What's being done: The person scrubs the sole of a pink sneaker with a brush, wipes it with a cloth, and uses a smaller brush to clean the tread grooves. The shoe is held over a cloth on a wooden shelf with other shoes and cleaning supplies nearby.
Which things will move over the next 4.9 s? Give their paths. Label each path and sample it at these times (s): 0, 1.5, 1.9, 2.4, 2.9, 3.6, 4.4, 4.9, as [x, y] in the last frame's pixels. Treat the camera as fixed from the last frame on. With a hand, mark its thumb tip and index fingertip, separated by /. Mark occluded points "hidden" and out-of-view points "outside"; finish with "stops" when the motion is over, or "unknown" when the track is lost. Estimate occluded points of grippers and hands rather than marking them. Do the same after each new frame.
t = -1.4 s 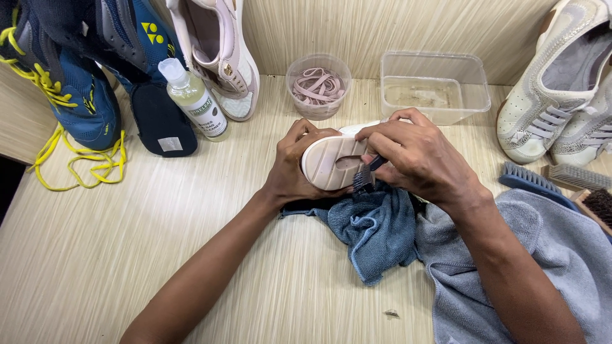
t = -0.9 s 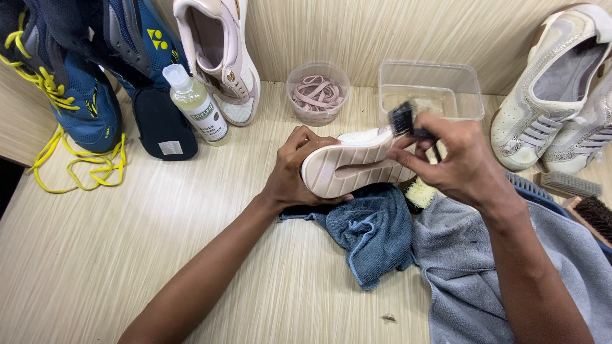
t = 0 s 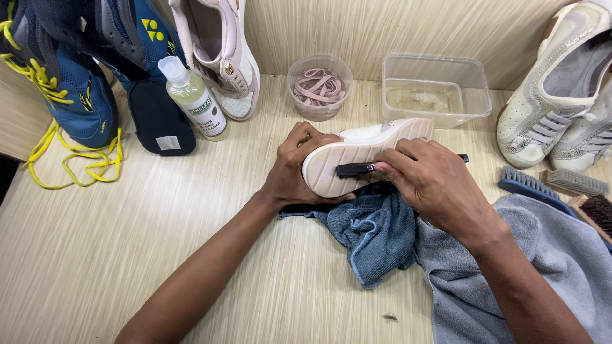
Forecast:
pink and white sneaker: [368, 155] [365, 153] [360, 156] [356, 155] [357, 151] [356, 155] [357, 156] [358, 160]
small black detail brush: [392, 166] [406, 158] [475, 162] [475, 170] stops
dark blue cloth: [371, 230] [371, 230] [371, 230] [363, 258] [344, 203] [374, 213] [365, 224] [365, 224]
left hand: [353, 201]/[341, 141] [351, 200]/[339, 138] [348, 195]/[330, 139] [343, 192]/[325, 140] [337, 196]/[331, 144] [344, 192]/[329, 140] [347, 197]/[332, 144] [348, 201]/[336, 153]
right hand: [378, 169]/[382, 164] [385, 164]/[387, 161] [458, 174]/[474, 156] [357, 246]/[342, 239] [357, 200]/[331, 179] [400, 216]/[382, 191] [378, 203]/[347, 167] [377, 207]/[343, 179]

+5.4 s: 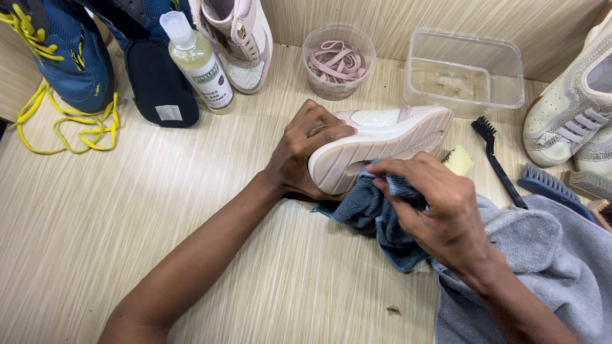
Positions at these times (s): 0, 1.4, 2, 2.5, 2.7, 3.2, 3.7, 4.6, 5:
pink and white sneaker: [378, 145] [375, 138] [371, 147] [375, 143] [368, 153] [378, 139] [373, 155] stops
dark blue cloth: [381, 212] [376, 196] [400, 190] [354, 207] [400, 195] [369, 209] [409, 197] [383, 218] [414, 200]
left hand: [356, 187]/[354, 133] [354, 176]/[343, 118] [354, 183]/[346, 125] [349, 196]/[347, 135] [355, 193]/[352, 137] [353, 196]/[353, 136] [353, 194]/[350, 140] [349, 197]/[342, 140] [351, 197]/[344, 143]
right hand: [377, 183]/[371, 172] [362, 223]/[373, 168] [430, 142]/[427, 134] [348, 182]/[355, 170] [420, 135]/[421, 133] [352, 162]/[370, 134] [436, 124]/[442, 124] [352, 185]/[361, 172] [433, 137]/[438, 130]

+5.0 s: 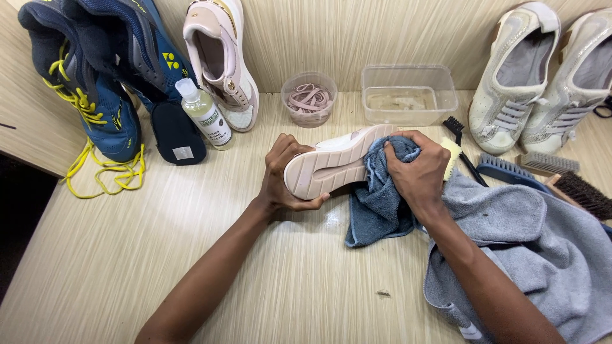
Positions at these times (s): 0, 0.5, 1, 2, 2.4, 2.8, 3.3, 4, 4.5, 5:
pink and white sneaker: [338, 162] [340, 161] [347, 166] [348, 161] [344, 158] [341, 159] [344, 157] [340, 145] [341, 144] [333, 164]
dark blue cloth: [381, 193] [357, 203] [381, 213] [415, 201] [415, 201] [393, 201] [380, 161] stops
light grey cloth: [516, 253] [516, 253] [516, 253] [516, 253] [516, 253] [516, 253] [515, 257] [368, 200] [356, 200] [388, 157]
left hand: [327, 195]/[315, 153] [330, 201]/[318, 158] [329, 209]/[329, 178] [327, 210]/[344, 197] [322, 203]/[325, 184] [304, 160]/[303, 128] [288, 152]/[282, 159] [306, 150]/[289, 161] [292, 152]/[292, 162] [317, 158]/[295, 170]
right hand: [388, 142]/[390, 136] [350, 178]/[363, 177] [391, 184]/[408, 186] [348, 189]/[342, 148] [360, 186]/[377, 144] [408, 180]/[420, 186] [470, 238]/[471, 200] [348, 185]/[342, 159] [357, 185]/[348, 165] [404, 143]/[416, 126]

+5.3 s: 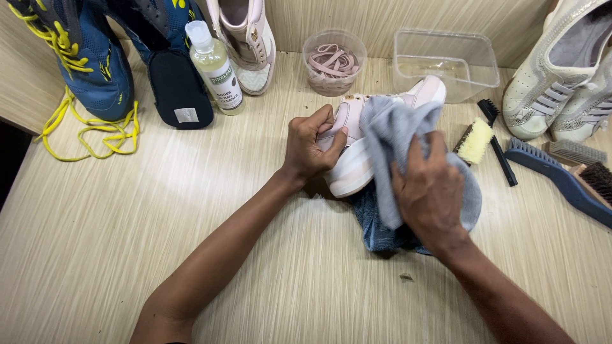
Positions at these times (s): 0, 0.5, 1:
pink and white sneaker: [356, 139] [379, 134] [380, 132]
light grey cloth: [406, 158] [419, 263] [465, 267]
right hand: [395, 163]/[413, 144] [402, 280]/[402, 270] [457, 145]/[485, 129]

